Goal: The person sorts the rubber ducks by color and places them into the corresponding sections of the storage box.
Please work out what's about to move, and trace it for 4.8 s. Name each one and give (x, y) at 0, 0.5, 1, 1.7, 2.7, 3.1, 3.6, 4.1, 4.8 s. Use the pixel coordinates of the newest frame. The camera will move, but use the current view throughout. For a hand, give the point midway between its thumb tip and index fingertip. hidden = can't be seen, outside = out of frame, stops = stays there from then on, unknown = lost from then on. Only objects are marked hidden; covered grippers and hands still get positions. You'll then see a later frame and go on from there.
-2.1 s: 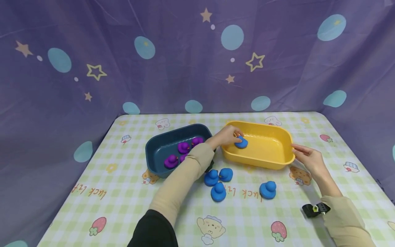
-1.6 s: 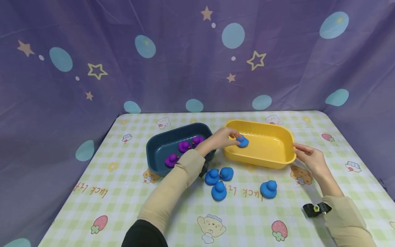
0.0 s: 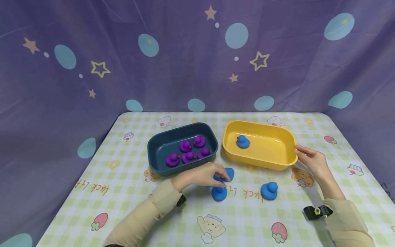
blue rubber duck: (219, 193) (219, 193) (220, 193) (220, 192) (223, 187) (225, 182) (228, 176) (233, 163) (237, 151)
left hand: (222, 184) (220, 187) (218, 189) (218, 190) (221, 184) (223, 180) (227, 173) (230, 160) (236, 148)

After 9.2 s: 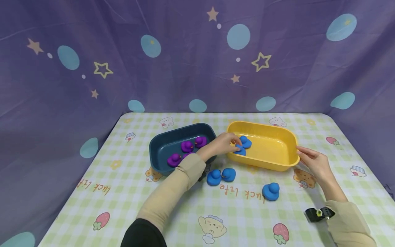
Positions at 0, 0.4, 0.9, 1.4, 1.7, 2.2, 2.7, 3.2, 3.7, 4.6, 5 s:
blue rubber duck: (228, 175) (228, 175) (228, 175) (228, 175) (228, 175) (229, 175) (229, 175) (229, 175) (231, 173) (236, 168) (240, 164)
left hand: (236, 148) (235, 150) (232, 157) (228, 166) (227, 170) (226, 173) (226, 175) (226, 176) (228, 173) (232, 168) (236, 164)

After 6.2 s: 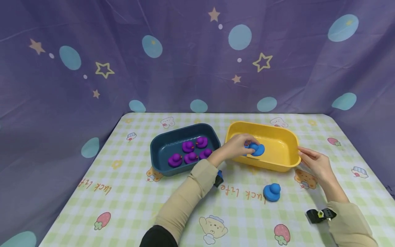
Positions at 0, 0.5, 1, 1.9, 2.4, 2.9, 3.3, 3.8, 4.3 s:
left hand: (253, 148) (255, 144) (259, 145) (257, 148) (256, 146) (257, 144) (255, 146) (248, 150) (240, 155)

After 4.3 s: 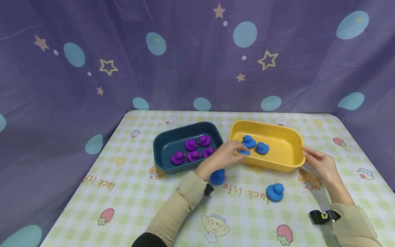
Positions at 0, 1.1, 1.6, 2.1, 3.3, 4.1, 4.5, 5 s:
blue rubber duck: (217, 177) (217, 177) (218, 177) (218, 177) (219, 177) (227, 174) (233, 169) (239, 163)
left hand: (243, 155) (224, 168) (220, 172) (218, 174) (219, 175) (227, 172) (233, 168) (239, 162)

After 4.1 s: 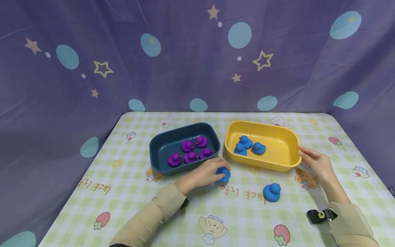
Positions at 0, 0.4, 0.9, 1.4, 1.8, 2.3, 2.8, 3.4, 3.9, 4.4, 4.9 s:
blue rubber duck: (223, 175) (229, 170) (235, 164) (241, 159) (247, 153) (253, 149) (258, 149) (257, 153) stops
left hand: (223, 173) (229, 168) (236, 162) (241, 158) (247, 152) (253, 148) (259, 148) (257, 153) (256, 156) stops

